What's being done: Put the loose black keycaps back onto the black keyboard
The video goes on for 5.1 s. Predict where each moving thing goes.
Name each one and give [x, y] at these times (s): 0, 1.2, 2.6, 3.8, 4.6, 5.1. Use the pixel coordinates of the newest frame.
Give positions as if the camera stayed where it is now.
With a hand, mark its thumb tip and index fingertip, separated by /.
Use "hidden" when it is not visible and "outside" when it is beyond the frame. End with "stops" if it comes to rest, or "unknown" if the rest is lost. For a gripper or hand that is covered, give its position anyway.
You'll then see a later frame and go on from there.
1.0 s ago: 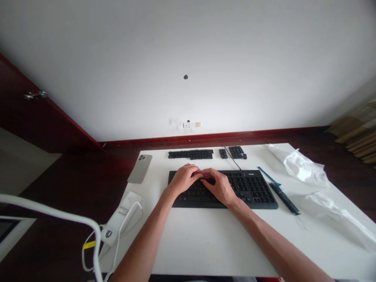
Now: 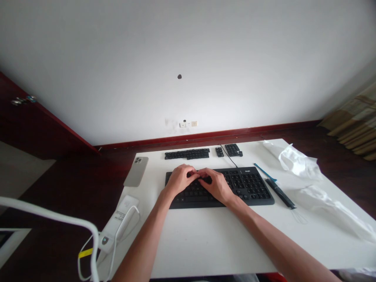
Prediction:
black keycap: [197, 175] [197, 178] [198, 188] stops
left hand: [199, 175]/[197, 177] [181, 167]/[180, 171] stops
right hand: [202, 180]/[198, 175] [200, 181]/[196, 177] [203, 189]/[197, 187] [203, 188]/[197, 189] [202, 185]/[197, 189] [203, 183]/[199, 189]

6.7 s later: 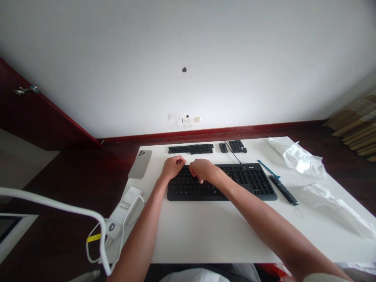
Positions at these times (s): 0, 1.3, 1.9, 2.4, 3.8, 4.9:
black keycap: [192, 153] [192, 153] [193, 153] [198, 159] [205, 179] [203, 181]
right hand: [204, 182]/[196, 176] [197, 181]/[201, 177] [200, 160]/[194, 151] [198, 161]/[198, 161] [207, 182]/[205, 181] [207, 183]/[205, 183]

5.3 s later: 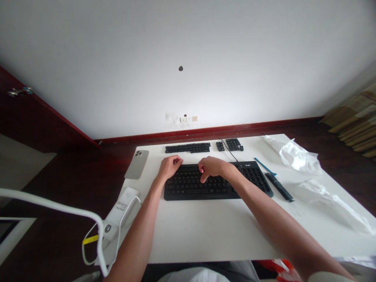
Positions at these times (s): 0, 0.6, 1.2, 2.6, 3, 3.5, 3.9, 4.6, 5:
right hand: [203, 184]/[202, 175] [203, 184]/[202, 175] [201, 172]/[210, 176] [203, 175]/[211, 179] [204, 175]/[212, 179] [203, 175]/[212, 180] [204, 175]/[211, 179] [211, 156]/[198, 154] [201, 150]/[192, 149]

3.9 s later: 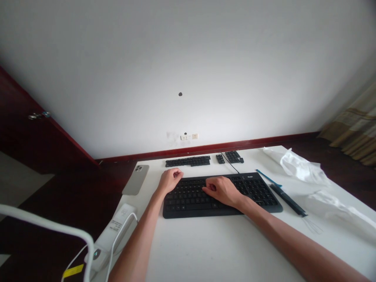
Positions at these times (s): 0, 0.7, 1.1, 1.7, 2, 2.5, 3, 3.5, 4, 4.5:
black keycap: [193, 164] [193, 164] [193, 164] [193, 165] [194, 170] [192, 171] [203, 178] [205, 190] [203, 192] [205, 193]
right hand: [205, 188]/[213, 192] [211, 167]/[198, 165] [201, 162]/[191, 162] [199, 165]/[192, 166] [198, 168]/[193, 170] [196, 172]/[191, 171] [208, 180]/[203, 180] [211, 192]/[206, 193] stops

